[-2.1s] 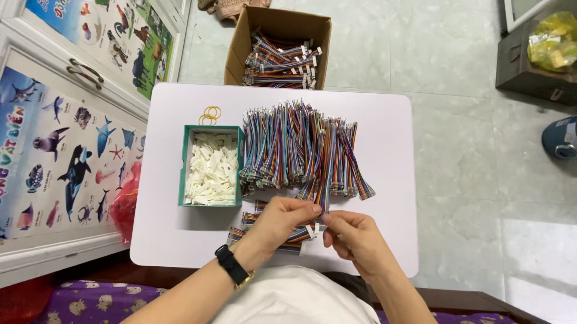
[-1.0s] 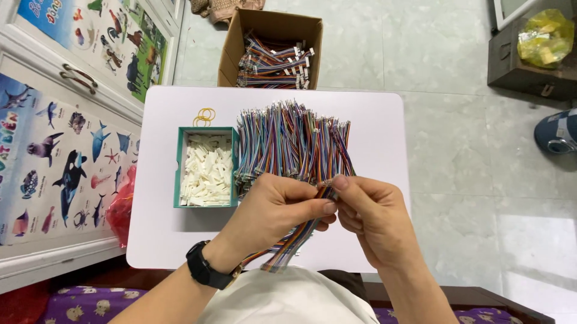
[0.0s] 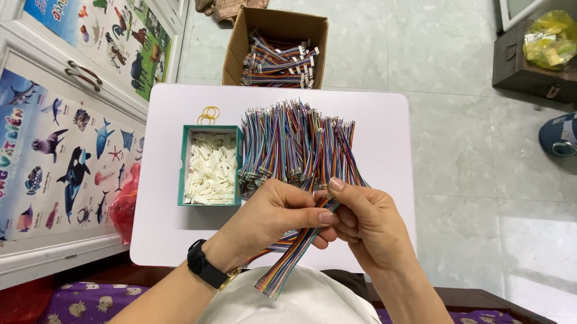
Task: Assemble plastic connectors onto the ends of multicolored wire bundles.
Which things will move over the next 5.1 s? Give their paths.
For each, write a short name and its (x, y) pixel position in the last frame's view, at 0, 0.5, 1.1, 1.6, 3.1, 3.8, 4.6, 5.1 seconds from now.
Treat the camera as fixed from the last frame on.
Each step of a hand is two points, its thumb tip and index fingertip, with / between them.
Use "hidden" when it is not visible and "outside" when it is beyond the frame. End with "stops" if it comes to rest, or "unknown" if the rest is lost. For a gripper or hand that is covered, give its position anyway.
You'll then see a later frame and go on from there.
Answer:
multicolored wire bundle: (298, 246) (293, 238) (294, 243) (290, 237) (278, 245) (270, 241) stops
left hand: (328, 218)/(332, 226) (323, 206)/(331, 212) (321, 212)/(330, 216) (321, 208)/(327, 214) (315, 234)/(320, 237) (308, 239)/(307, 247) (310, 237)/(303, 244) (306, 238)/(302, 250)
right hand: (339, 184)/(330, 205) (350, 179)/(352, 218) (346, 189)/(347, 213) (346, 184)/(324, 195) (326, 228)/(315, 216) (333, 232)/(323, 223) (323, 228)/(319, 221) (318, 239)/(313, 229)

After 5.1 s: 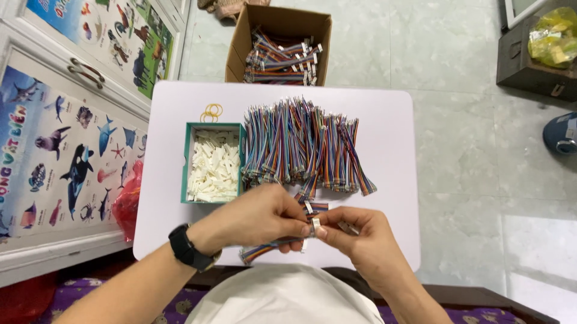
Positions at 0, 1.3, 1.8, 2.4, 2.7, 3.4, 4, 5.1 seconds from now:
multicolored wire bundle: (268, 238) (279, 217) (279, 217) (280, 218) (280, 218) hidden hidden hidden
multicolored wire bundle: (317, 166) (319, 162) (321, 185) (319, 174) (301, 182) (303, 242) (299, 238) (280, 250)
white plastic connector: (316, 226) hidden hidden hidden hidden hidden hidden (301, 189)
left hand: (308, 235)/(303, 247) (301, 225)/(303, 219) (325, 204)/(323, 213) (324, 206)/(329, 212) (289, 141)/(303, 145) (332, 210)/(337, 217) (329, 210)/(332, 219) (317, 237)/(321, 242)
right hand: (319, 236)/(314, 227) (313, 195)/(312, 198) (348, 208)/(331, 219) (320, 222)/(320, 238) (316, 234)/(305, 238) (346, 190)/(333, 191) (331, 198)/(323, 194) (326, 252)/(314, 212)

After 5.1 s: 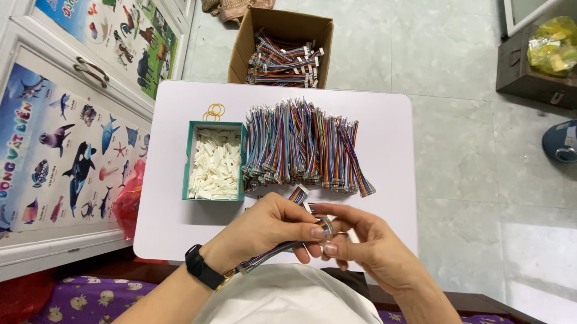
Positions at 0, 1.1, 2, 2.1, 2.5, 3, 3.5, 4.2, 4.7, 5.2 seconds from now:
multicolored wire bundle: (283, 246) (272, 247) (274, 238) (275, 236) (275, 237) (284, 226) (282, 225) (280, 223) hidden hidden
multicolored wire bundle: (355, 164) (355, 164) (355, 164) (355, 164) (355, 164) (355, 164) (355, 164) (371, 160) (319, 156) (310, 187)
white plastic connector: hidden (332, 238) (329, 226) (328, 225) (332, 221) (331, 214) (325, 216) (315, 213) hidden hidden
left hand: (320, 233)/(324, 240) (316, 244)/(317, 252) (316, 234)/(313, 243) (315, 237)/(312, 243) (320, 231)/(321, 243) (319, 221)/(312, 236) (315, 221)/(307, 234) (304, 194)/(310, 193) (335, 200)/(343, 202) (296, 145)/(310, 151)
right hand: (328, 249)/(316, 210) (341, 238)/(329, 232) (332, 233)/(328, 228) (332, 233)/(327, 225) (337, 229)/(333, 220) (337, 222)/(333, 214) (331, 221)/(325, 216) (375, 189)/(368, 190) (333, 210)/(328, 212) (325, 241)/(317, 243)

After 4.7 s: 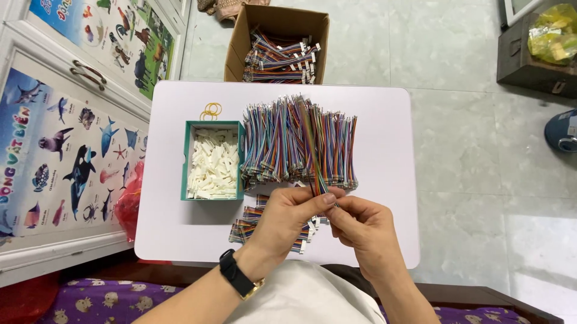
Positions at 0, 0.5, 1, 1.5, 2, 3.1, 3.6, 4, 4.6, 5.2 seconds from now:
multicolored wire bundle: (313, 157) (305, 188) (303, 234) (300, 246) (296, 256) (292, 245) (283, 241) (274, 255) (267, 251) (265, 247)
left hand: (332, 201)/(340, 202) (291, 146)/(306, 151) (332, 208)/(338, 213) (330, 215)/(324, 227) (325, 218)/(330, 225) (325, 209)/(335, 211) (315, 211)/(326, 212) (314, 244)/(317, 252) (309, 246)/(311, 255) (310, 242)/(312, 250)
right hand: (331, 210)/(326, 212) (323, 241)/(315, 244) (347, 182)/(329, 190) (344, 186)/(320, 192) (336, 184)/(320, 201) (337, 188)/(324, 190) (338, 212)/(348, 173) (328, 229)/(316, 218) (334, 240)/(319, 224) (336, 235)/(321, 217)

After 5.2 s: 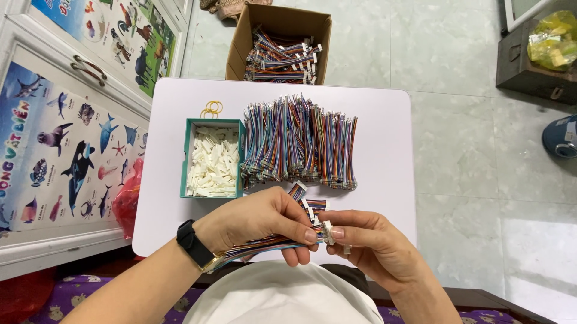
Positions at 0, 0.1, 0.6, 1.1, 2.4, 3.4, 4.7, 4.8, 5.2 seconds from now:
multicolored wire bundle: (267, 245) (267, 243) (268, 244) (268, 244) (279, 251) (264, 246) (268, 241) stops
left hand: (312, 241)/(313, 249) (312, 239)/(311, 248) (309, 243)/(311, 253) (311, 240)/(313, 249) (322, 225)/(330, 226) (313, 238)/(312, 247) stops
right hand: (337, 235)/(322, 216) (338, 234)/(322, 216) (338, 239)/(324, 221) (338, 235)/(321, 216) (334, 213)/(320, 208) (339, 233)/(325, 220) stops

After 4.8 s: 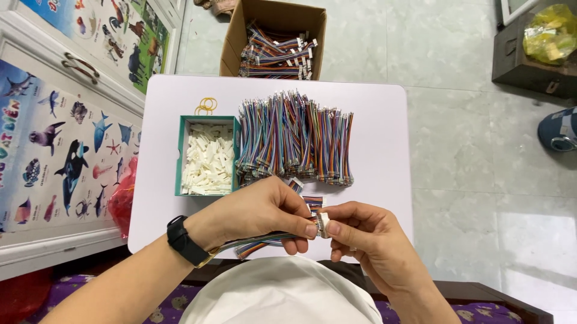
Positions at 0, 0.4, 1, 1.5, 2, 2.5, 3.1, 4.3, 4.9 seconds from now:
multicolored wire bundle: (264, 238) (264, 238) (266, 239) (267, 238) (265, 237) (269, 228) (273, 219) (275, 218) hidden
multicolored wire bundle: hidden hidden hidden hidden hidden hidden hidden (314, 162) (305, 231)
white plastic connector: (325, 224) (325, 225) (325, 227) (321, 225) (314, 227) (318, 216) (309, 212) hidden hidden
left hand: (312, 234)/(309, 241) (313, 236)/(309, 243) (312, 236)/(313, 243) (312, 239)/(309, 246) (303, 235)/(299, 248) (301, 226)/(296, 235) (296, 216)/(300, 215) (326, 181)/(335, 188) (334, 194)/(339, 198)
right hand: (331, 229)/(323, 216) (332, 229)/(323, 217) (329, 233)/(323, 222) (327, 230)/(321, 220) (317, 235)/(312, 225) (321, 224)/(317, 213) (344, 195)/(345, 195) (329, 214)/(332, 218) (357, 186)/(335, 187)

